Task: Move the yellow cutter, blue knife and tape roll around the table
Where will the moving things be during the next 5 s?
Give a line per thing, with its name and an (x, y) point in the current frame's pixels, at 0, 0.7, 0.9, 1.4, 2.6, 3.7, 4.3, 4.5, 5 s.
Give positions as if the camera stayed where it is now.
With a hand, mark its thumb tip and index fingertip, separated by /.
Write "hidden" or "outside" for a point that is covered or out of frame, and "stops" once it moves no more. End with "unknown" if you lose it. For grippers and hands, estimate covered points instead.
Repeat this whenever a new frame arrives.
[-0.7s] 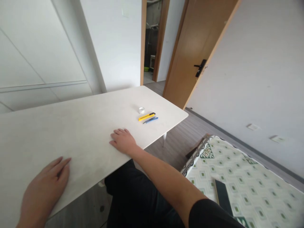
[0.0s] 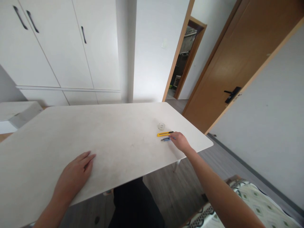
yellow cutter: (165, 134) (165, 134) (165, 134) (165, 134) (165, 134) (165, 121) (159, 121) (140, 123) (53, 134)
blue knife: (167, 139) (167, 139) (167, 139) (167, 139) (167, 139) (168, 121) (158, 122) (155, 121) (56, 137)
right hand: (171, 137)/(168, 137) (174, 139)/(170, 138) (174, 139)/(169, 138) (173, 139)/(169, 138) (173, 140)/(169, 139) (167, 126)/(167, 122) (159, 129)/(161, 123) (156, 127)/(157, 122) (63, 144)/(64, 135)

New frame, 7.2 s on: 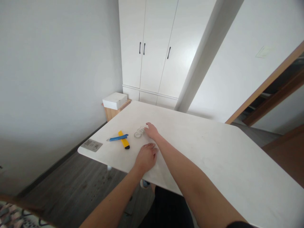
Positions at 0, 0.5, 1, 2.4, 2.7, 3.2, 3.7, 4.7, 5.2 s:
right hand: (145, 128)/(145, 124) (201, 157)/(197, 153) (214, 170)/(214, 163) (184, 145)/(181, 145) (144, 129)/(145, 125) (139, 130)/(140, 125) (141, 134)/(137, 128) (138, 139)/(133, 135) (138, 137)/(133, 135)

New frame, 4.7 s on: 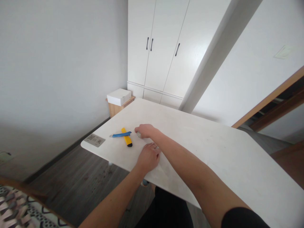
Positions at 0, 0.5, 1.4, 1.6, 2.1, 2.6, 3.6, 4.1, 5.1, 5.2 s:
stack of clear tape rolls: (139, 134) (139, 134) (190, 148) (187, 149) (186, 150) (187, 150) (190, 149) (188, 149) stops
right hand: (141, 137)/(136, 133) (141, 135)/(136, 133) (192, 152)/(187, 144) (190, 155)/(184, 146) (189, 157)/(183, 148) (191, 160)/(184, 145) (188, 154)/(190, 144) (188, 154)/(187, 146) (189, 158)/(183, 148) (190, 159)/(184, 145)

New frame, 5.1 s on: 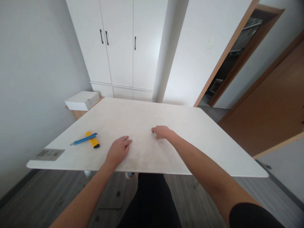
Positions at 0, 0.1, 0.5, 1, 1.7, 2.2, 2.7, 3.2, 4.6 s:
yellow cutter: (93, 140) (93, 140) (93, 140) (93, 140) (93, 140) (93, 140) (94, 135) (134, 125) (197, 141)
stack of clear tape rolls: (154, 134) (155, 134) (157, 134) (168, 131) (192, 133) stops
right hand: (157, 139)/(152, 133) (158, 140)/(153, 131) (162, 134)/(158, 124) (170, 136)/(166, 130) (192, 137)/(191, 129) (122, 135)/(122, 137) (101, 135)/(99, 133) (138, 125)/(139, 124) (149, 132)/(147, 132)

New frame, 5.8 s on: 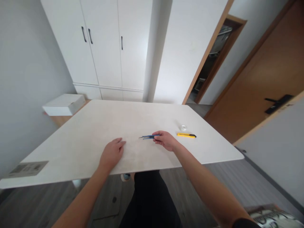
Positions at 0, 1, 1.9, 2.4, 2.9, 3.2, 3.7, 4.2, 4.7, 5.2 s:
blue knife: (149, 137) (191, 140) (191, 140) (191, 140) (191, 140) (191, 140) (191, 140) (191, 140) (191, 140) (187, 137)
right hand: (154, 137)/(154, 135) (171, 135)/(170, 135) (151, 147)/(152, 137) stops

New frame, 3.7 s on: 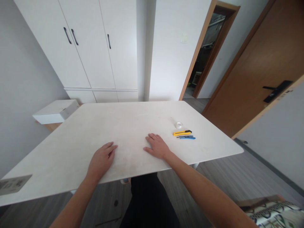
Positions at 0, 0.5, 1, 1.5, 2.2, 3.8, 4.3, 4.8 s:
yellow cutter: (182, 133) (182, 133) (182, 133) (181, 133) (185, 128) (88, 140) (92, 135) (98, 139)
blue knife: (186, 137) (186, 137) (186, 137) (183, 134) (186, 132) (78, 133) (88, 127) (101, 127)
stack of clear tape rolls: (179, 125) (179, 125) (179, 125) (179, 125) (179, 125) (74, 144) (78, 141) (78, 141)

